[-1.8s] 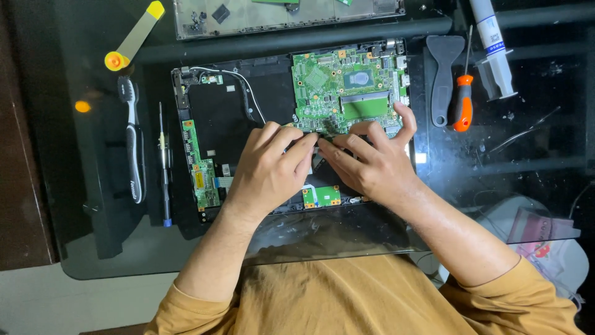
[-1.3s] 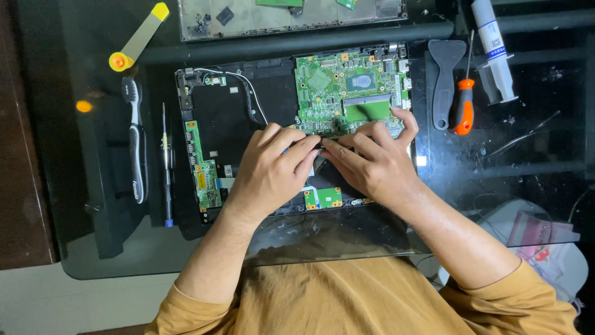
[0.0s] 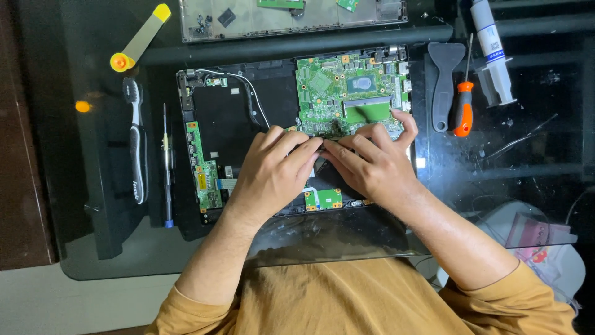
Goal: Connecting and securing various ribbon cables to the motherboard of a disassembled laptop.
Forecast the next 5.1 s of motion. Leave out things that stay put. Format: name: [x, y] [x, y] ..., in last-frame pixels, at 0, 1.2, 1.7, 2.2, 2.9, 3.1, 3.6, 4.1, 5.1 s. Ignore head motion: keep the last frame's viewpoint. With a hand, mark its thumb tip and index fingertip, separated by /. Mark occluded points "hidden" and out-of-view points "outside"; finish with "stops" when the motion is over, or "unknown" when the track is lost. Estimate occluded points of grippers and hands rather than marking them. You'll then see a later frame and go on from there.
left hand: [313, 152]/[322, 143] [314, 150]/[321, 143] [313, 142]/[318, 136] [319, 138]/[325, 132] [316, 139]/[323, 136] [316, 139]/[323, 137] [313, 138]/[321, 139] [315, 152]/[322, 142] [302, 152]/[322, 150]
right hand: [331, 148]/[330, 146] [331, 148]/[332, 143] [331, 150]/[337, 142] [330, 152]/[341, 124] [329, 151]/[341, 129] [328, 151]/[341, 129] [329, 151]/[341, 129] [330, 150]/[341, 130] [332, 164]/[337, 152]

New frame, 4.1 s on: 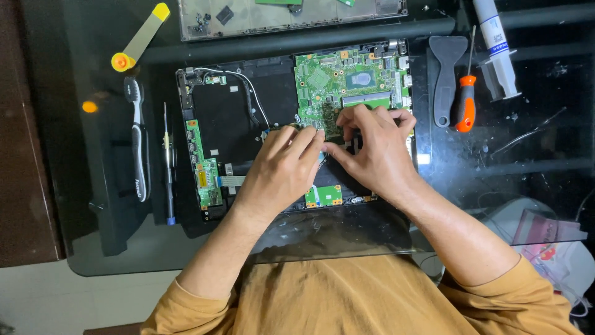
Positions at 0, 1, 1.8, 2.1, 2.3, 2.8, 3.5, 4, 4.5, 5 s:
left hand: [315, 149]/[322, 139] [302, 149]/[322, 147] [352, 146]/[352, 134] [356, 148]/[354, 152] [352, 149]/[351, 143] [352, 151]/[348, 146] [339, 160]/[349, 159] [338, 159]/[347, 158] [346, 157]/[350, 152] [351, 154]/[353, 150]
right hand: [331, 147]/[341, 126] [332, 161]/[337, 148] [362, 151]/[357, 126] [363, 148]/[369, 130] [365, 142]/[371, 130] [353, 141]/[357, 143] [350, 137]/[350, 134] [353, 139]/[352, 135] [358, 132]/[359, 129] [362, 135]/[366, 133]

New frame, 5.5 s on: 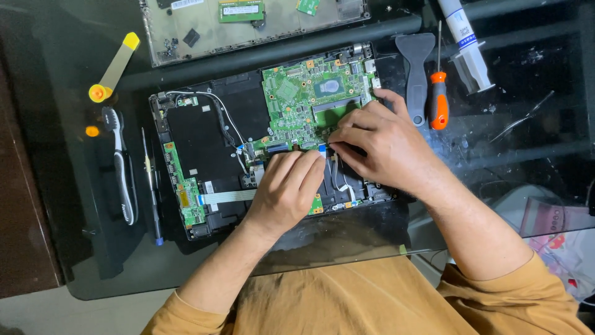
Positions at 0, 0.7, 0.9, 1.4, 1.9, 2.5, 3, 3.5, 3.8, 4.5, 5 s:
left hand: [323, 165]/[323, 162] [320, 166]/[323, 162] [318, 165]/[323, 160] [320, 164]/[322, 160] [319, 157]/[318, 157] [313, 156]/[313, 150] [313, 159]/[314, 155] [295, 156]/[293, 144] [330, 168]/[335, 153] [341, 167]/[342, 162] [330, 150]/[336, 138]
right hand: [333, 143]/[334, 140] [334, 143]/[335, 140] [328, 146]/[334, 140] [326, 143]/[331, 138] [326, 145]/[328, 140] [324, 148]/[326, 146] [326, 147]/[324, 145] [358, 120]/[347, 112] [389, 105]/[370, 102] [376, 119]/[368, 123] [366, 123]/[364, 125]

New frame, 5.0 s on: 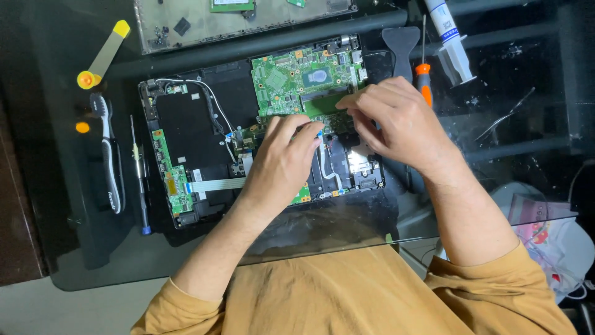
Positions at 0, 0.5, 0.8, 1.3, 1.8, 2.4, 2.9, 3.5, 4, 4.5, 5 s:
narrow bent white ribbon cable: [323, 166] [323, 169] [322, 176] [322, 179] [322, 175] [324, 166] stops
left hand: [316, 138]/[322, 126] [316, 154]/[320, 153] [318, 158]/[319, 148] [316, 162]/[321, 154] [320, 157]/[316, 152] [317, 144]/[298, 139] stops
right hand: [351, 111]/[350, 113] [341, 119]/[342, 120] [331, 123]/[332, 123] [321, 127]/[322, 126] [329, 114]/[331, 115] [339, 119]/[341, 118] [334, 122]/[336, 122] [334, 123]/[334, 122] [335, 124]/[333, 123] [334, 125]/[333, 125] [326, 135]/[330, 126]

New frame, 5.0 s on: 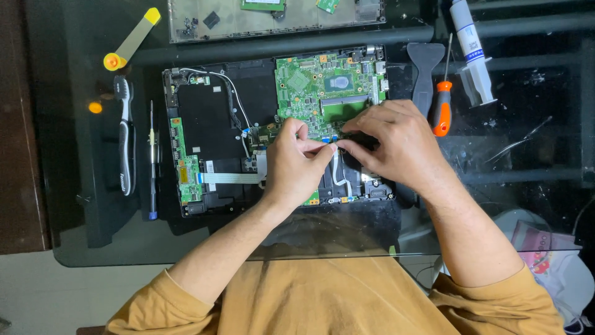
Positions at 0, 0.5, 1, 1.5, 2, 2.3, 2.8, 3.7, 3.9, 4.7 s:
left hand: [329, 146]/[310, 138] [329, 146]/[312, 139] [343, 156]/[330, 161] [331, 209]/[314, 210] [287, 207]/[269, 214] [253, 189]/[240, 198] [215, 178]/[207, 186] [215, 187]/[202, 178] [209, 194]/[191, 171] [248, 197]/[221, 182]
right hand: [341, 141]/[346, 133] [341, 137]/[341, 133] [343, 140]/[341, 140] [336, 144]/[331, 138] [337, 149]/[331, 139] [345, 134]/[344, 126] [341, 141]/[348, 122] [343, 136]/[356, 121] [344, 136]/[357, 122] [341, 138]/[351, 124]

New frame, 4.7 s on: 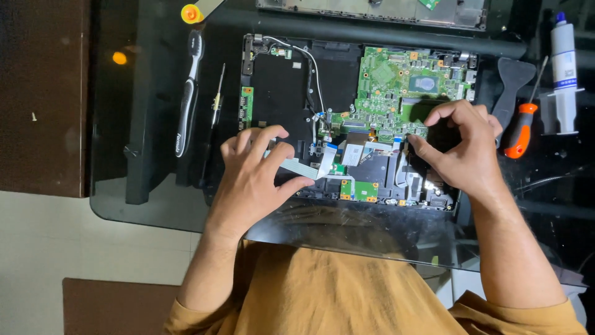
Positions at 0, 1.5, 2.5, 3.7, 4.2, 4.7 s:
wide long white ribbon cable: [305, 170] [307, 174] [317, 151] [323, 143] stops
left hand: [310, 182]/[288, 162] [309, 183]/[305, 178] [328, 156]/[327, 156] [331, 153]/[331, 147] stops
right hand: [412, 140]/[430, 128] [331, 133]/[335, 124] [340, 126]/[337, 123] stops

